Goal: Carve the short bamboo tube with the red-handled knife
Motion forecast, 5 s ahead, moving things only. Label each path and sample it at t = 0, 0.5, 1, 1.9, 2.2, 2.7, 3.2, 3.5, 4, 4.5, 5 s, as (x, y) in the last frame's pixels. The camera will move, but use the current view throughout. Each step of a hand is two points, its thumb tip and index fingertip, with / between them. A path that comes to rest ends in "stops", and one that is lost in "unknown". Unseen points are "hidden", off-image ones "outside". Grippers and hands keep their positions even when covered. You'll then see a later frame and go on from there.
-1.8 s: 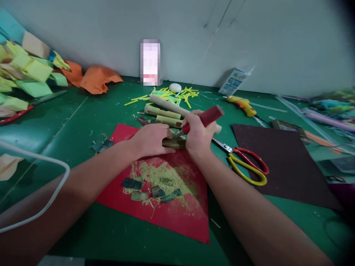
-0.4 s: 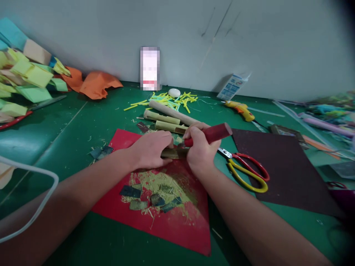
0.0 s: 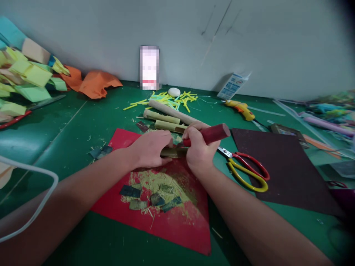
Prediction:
red-handled carving knife: (206, 136) (199, 134) (200, 127) (204, 129) (200, 130) (205, 127) (201, 130) (200, 130) (200, 126) (204, 128) (198, 128)
right hand: (190, 130)/(189, 139) (183, 129)/(183, 138) (185, 128)/(186, 138) (189, 126)/(187, 134) (186, 127)/(185, 135) (190, 123)/(189, 131) (188, 126)/(187, 135) (187, 126)/(186, 134) (185, 127)/(187, 136) (190, 124)/(189, 133) (181, 127)/(181, 134)

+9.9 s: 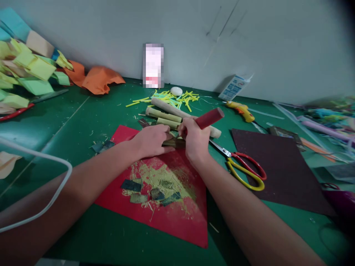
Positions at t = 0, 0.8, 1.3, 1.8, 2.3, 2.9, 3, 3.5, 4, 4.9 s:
red-handled carving knife: (202, 123) (204, 120) (201, 124) (204, 120) (199, 123) (203, 121) (204, 122) (205, 119) (209, 118) (210, 119)
left hand: (173, 149)/(168, 142) (173, 148)/(167, 142) (172, 149)/(168, 141) (171, 148)/(167, 142) (172, 148)/(166, 143) (172, 148)/(166, 142) (171, 149)/(167, 141) (168, 148)/(170, 141) (167, 148)/(169, 143) (166, 146)/(171, 137)
right hand: (184, 122)/(184, 131) (187, 123)/(188, 131) (183, 124)/(183, 132) (185, 124)/(186, 132) (182, 122)/(182, 130) (184, 122)/(186, 133) (186, 117)/(186, 130) (190, 112)/(187, 117) (190, 112)/(191, 115) (191, 109)/(190, 113)

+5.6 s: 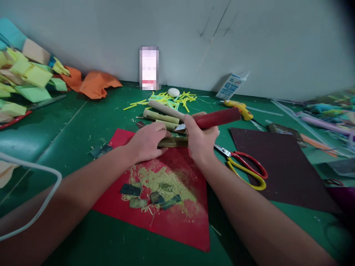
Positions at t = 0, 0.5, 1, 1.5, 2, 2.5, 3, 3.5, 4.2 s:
red-handled carving knife: (209, 121) (201, 125) (195, 126) (189, 121) (185, 126) (195, 122) (189, 124) (191, 121) (192, 121)
right hand: (185, 116)/(189, 122) (180, 122)/(182, 127) (177, 125)/(177, 131) (172, 127)/(180, 133) (168, 126)/(176, 136) (176, 123)/(180, 133) (172, 126)/(178, 135) stops

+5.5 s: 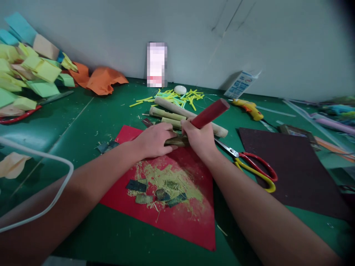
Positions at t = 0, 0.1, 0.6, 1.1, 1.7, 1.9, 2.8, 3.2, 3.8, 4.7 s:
red-handled carving knife: (203, 119) (200, 120) (197, 121) (198, 119) (197, 122) (206, 119) (204, 117) (197, 120) stops

